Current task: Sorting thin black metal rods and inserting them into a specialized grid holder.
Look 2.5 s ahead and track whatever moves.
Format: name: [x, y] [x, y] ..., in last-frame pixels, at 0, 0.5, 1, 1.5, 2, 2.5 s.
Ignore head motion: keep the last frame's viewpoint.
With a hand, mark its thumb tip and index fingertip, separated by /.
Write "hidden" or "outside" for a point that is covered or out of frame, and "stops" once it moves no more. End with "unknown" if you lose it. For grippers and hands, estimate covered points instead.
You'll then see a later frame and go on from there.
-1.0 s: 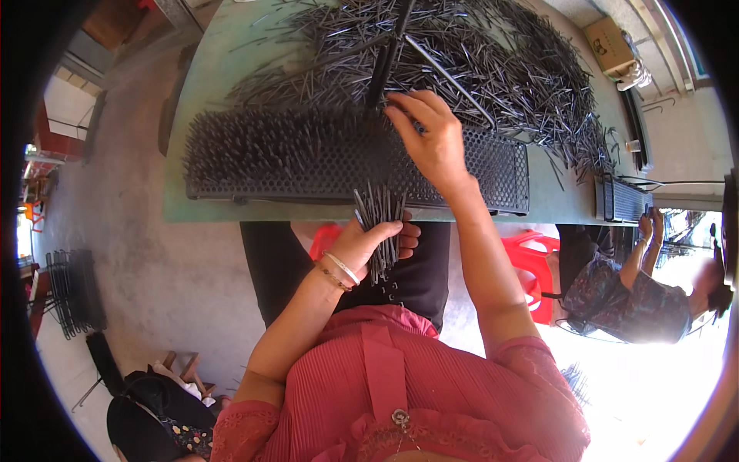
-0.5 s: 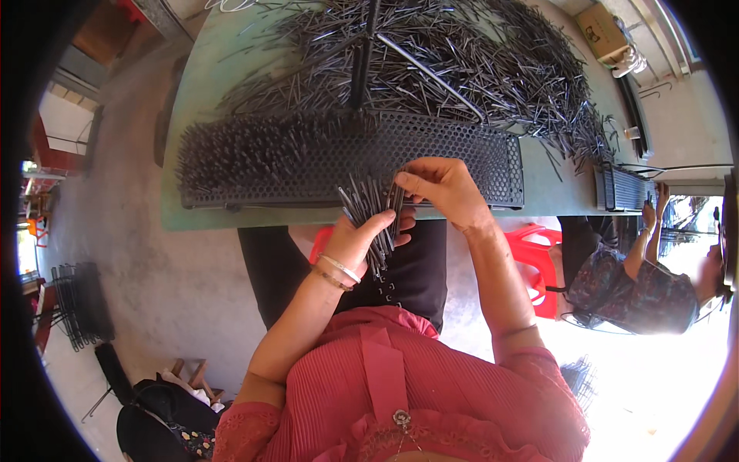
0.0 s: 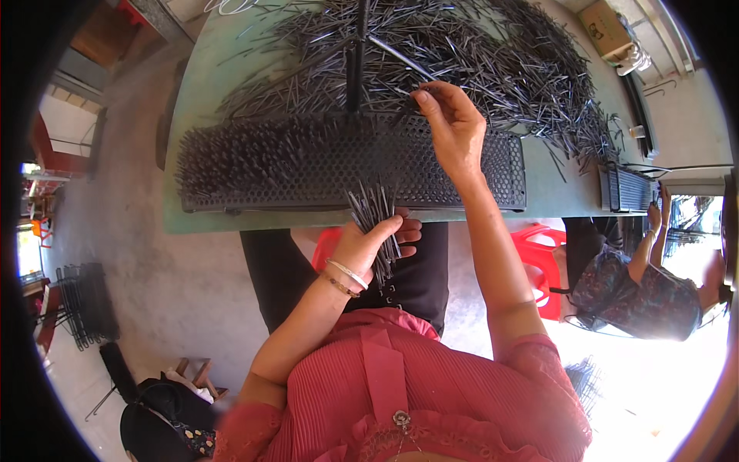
small pinch of thin black rods: [405, 107] [400, 111] [389, 113] [385, 116] [384, 117] [394, 113]
right hand: [420, 98]/[422, 89] [409, 103]/[412, 91] [401, 110]/[403, 96] [396, 114]/[400, 101] [398, 117]/[398, 102] [407, 109]/[409, 97]

